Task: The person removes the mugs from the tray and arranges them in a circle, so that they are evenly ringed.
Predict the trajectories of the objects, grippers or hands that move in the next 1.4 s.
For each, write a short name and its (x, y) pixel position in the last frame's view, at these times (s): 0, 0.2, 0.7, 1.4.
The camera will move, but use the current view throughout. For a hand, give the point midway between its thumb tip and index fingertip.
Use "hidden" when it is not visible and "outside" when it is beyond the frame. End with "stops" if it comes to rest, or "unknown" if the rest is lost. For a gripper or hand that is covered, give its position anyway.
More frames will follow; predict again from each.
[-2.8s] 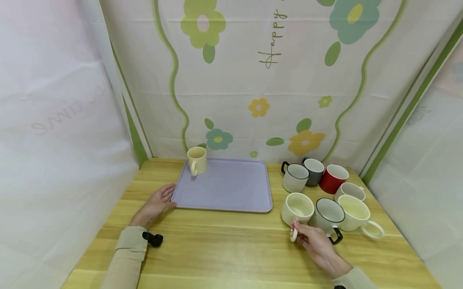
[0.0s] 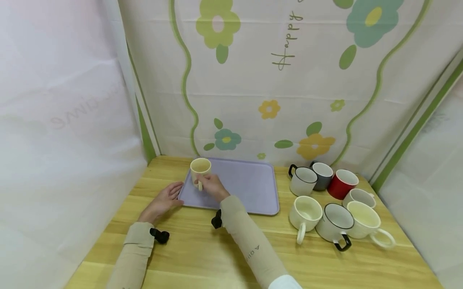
small pale yellow mug: (200, 171) (199, 178) (226, 185) (283, 182)
right hand: (195, 180) (194, 188) (217, 192) (266, 185)

